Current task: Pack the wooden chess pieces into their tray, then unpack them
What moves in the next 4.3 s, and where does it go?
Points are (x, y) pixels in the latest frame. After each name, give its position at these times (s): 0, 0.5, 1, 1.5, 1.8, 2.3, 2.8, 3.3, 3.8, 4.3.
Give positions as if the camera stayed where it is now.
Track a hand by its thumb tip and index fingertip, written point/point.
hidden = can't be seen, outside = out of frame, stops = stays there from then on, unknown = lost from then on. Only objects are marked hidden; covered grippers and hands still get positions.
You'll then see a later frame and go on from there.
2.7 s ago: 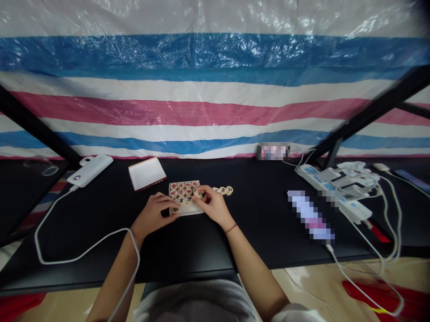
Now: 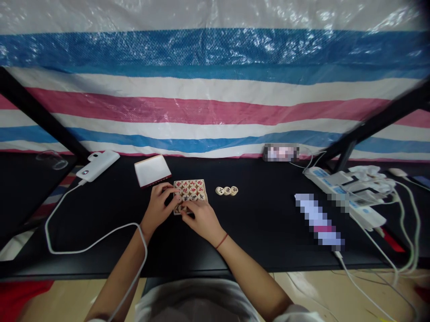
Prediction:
round wooden chess piece, black character: (220, 191) (220, 191) (219, 189) (205, 193) (195, 198) (214, 188) (214, 189) (207, 192) (201, 197) (188, 207)
left hand: (176, 196)/(178, 191) (181, 200)/(184, 200) (186, 207)/(184, 211) (191, 206)/(194, 195) (189, 203)/(192, 194) (182, 202)/(183, 200) (190, 210)/(190, 208) (191, 211)/(188, 212) (188, 209)/(187, 212) (180, 203)/(185, 203)
right hand: (183, 212)/(182, 210) (189, 205)/(185, 207) (223, 194)/(220, 185) (203, 196)/(203, 188) (189, 203)/(191, 194) (208, 191)/(211, 184) (214, 186)/(212, 184) (206, 193)/(209, 186) (201, 197)/(204, 192) (189, 209)/(187, 212)

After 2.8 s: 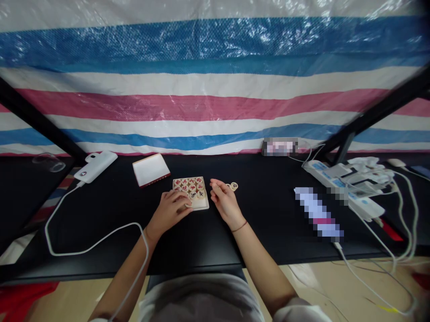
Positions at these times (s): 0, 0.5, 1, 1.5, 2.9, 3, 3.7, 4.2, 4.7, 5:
round wooden chess piece, black character: (213, 186) (206, 189) (201, 194) (188, 204) (189, 203) (189, 204) (188, 204) (187, 205) hidden hidden
round wooden chess piece, black character: (228, 186) (228, 186) (228, 186) (228, 186) (208, 191) (208, 191) (204, 196) (197, 206) hidden hidden
left hand: (190, 208)/(190, 206) (191, 209)/(188, 210) (188, 207)/(187, 210) (180, 201)/(185, 201) (191, 205)/(193, 199) (193, 206)/(194, 201) (193, 209)/(197, 210) (188, 207)/(191, 201) (194, 207)/(198, 204) (199, 209)/(200, 203)
right hand: (213, 183)/(211, 181) (206, 190)/(209, 184) (201, 194)/(204, 190) (188, 207)/(187, 210) (205, 192)/(206, 186) (205, 193)/(206, 186) (201, 201)/(202, 191) (194, 212)/(195, 205) (220, 186)/(220, 182) (228, 189)/(227, 183)

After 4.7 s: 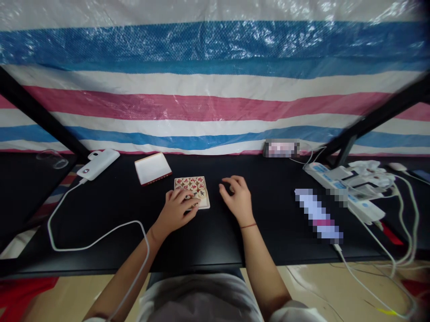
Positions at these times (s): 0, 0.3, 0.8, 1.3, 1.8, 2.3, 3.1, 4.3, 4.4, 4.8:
chess box lid with yellow printed top and white inside: (153, 168) (153, 168) (153, 168) (153, 168) (153, 168) (153, 168) (153, 168) (164, 165) (172, 166) (192, 165)
round wooden chess piece, black character: (232, 188) (232, 188) (212, 190) (217, 187) (217, 187) (217, 193) (206, 201) hidden hidden hidden
left hand: (195, 206)/(198, 203) (200, 208)/(201, 202) (207, 196)/(211, 187) (204, 205)/(203, 207) (206, 206)/(203, 207) (202, 205)/(202, 202) (198, 208)/(200, 197) (152, 172)/(154, 168) (154, 171)/(158, 169) (180, 184)/(176, 171)
right hand: (221, 186)/(221, 181) (229, 189)/(228, 183) (208, 194)/(210, 186) (212, 188)/(214, 184) (213, 188)/(214, 184) (208, 196)/(210, 191) (205, 205)/(204, 204) (214, 188)/(212, 186) (211, 189)/(210, 187) (206, 187)/(212, 174)

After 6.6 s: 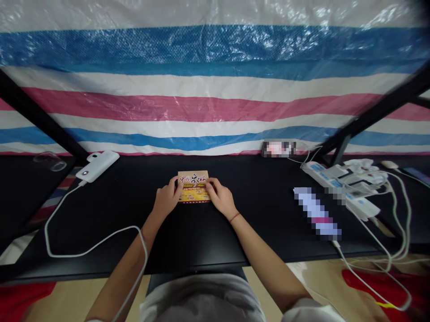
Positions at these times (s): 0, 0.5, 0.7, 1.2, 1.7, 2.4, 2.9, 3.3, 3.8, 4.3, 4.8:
chess box lid with yellow printed top and white inside: (193, 186) (194, 186) (194, 186) (194, 186) (194, 186) (194, 186) (194, 186) (194, 186) (194, 186) (191, 179) (165, 178)
left hand: (179, 184)/(177, 177) (174, 169)/(174, 179) (176, 173)/(174, 182) (175, 173)/(175, 181) (170, 172)/(173, 169) (172, 174)/(175, 171) (173, 175)/(177, 173) (174, 175)/(177, 173) (179, 175)/(181, 173) (188, 178)/(194, 170) (153, 182)/(151, 174)
right hand: (208, 185)/(206, 183) (210, 173)/(211, 181) (210, 174)/(211, 183) (209, 175)/(211, 184) (214, 176)/(210, 175) (214, 178)/(209, 176) (213, 179)/(208, 177) (213, 179)/(208, 177) (212, 180)/(206, 179) (202, 180)/(199, 170) (212, 176)/(209, 178)

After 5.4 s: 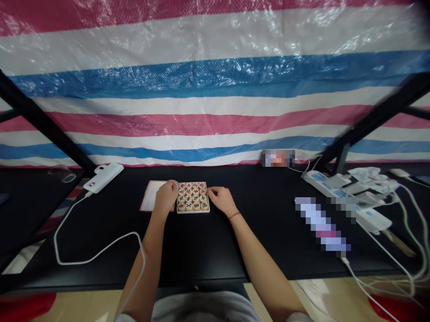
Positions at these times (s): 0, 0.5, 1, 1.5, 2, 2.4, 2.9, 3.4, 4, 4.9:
round wooden chess piece, red character: (182, 185) (182, 185) (175, 186) (175, 187) (199, 184) (219, 182) (219, 182) (219, 182) hidden hidden
round wooden chess piece, red character: hidden hidden hidden hidden hidden hidden hidden hidden (178, 185) (217, 182)
left hand: (174, 184)/(177, 184) (172, 189)/(174, 188) (177, 187)/(175, 185) (176, 187)/(176, 188) (191, 187)/(189, 186) (173, 186)/(172, 188) (178, 186)/(177, 191) (177, 187)/(175, 189) (184, 182)/(184, 183) (178, 183)/(178, 179)
right hand: (209, 190)/(205, 194) (205, 192)/(201, 197) (203, 192)/(199, 196) (204, 191)/(200, 194) (201, 190)/(199, 182) (217, 183)/(217, 183) (217, 185)/(216, 182) (216, 186)/(216, 182) (208, 185)/(209, 177) (218, 183)/(217, 182)

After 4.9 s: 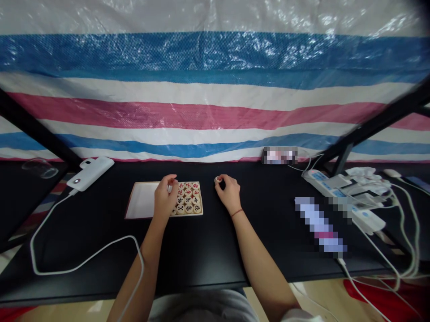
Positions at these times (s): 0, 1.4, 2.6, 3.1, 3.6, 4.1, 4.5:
round wooden chess piece, red character: hidden (175, 187) (181, 179) (194, 187) (224, 175) (224, 179) hidden
left hand: (175, 182)/(175, 177) (174, 185)/(174, 187) (184, 181)/(179, 175) (194, 191)/(194, 183) (193, 189)/(191, 178) (190, 189)/(190, 180) (183, 186)/(181, 188)
right hand: (218, 182)/(217, 181) (213, 179)/(211, 175) (218, 178)/(219, 173) (203, 187)/(204, 180) (223, 177)/(224, 175) (219, 178)/(220, 177) (205, 183)/(205, 183)

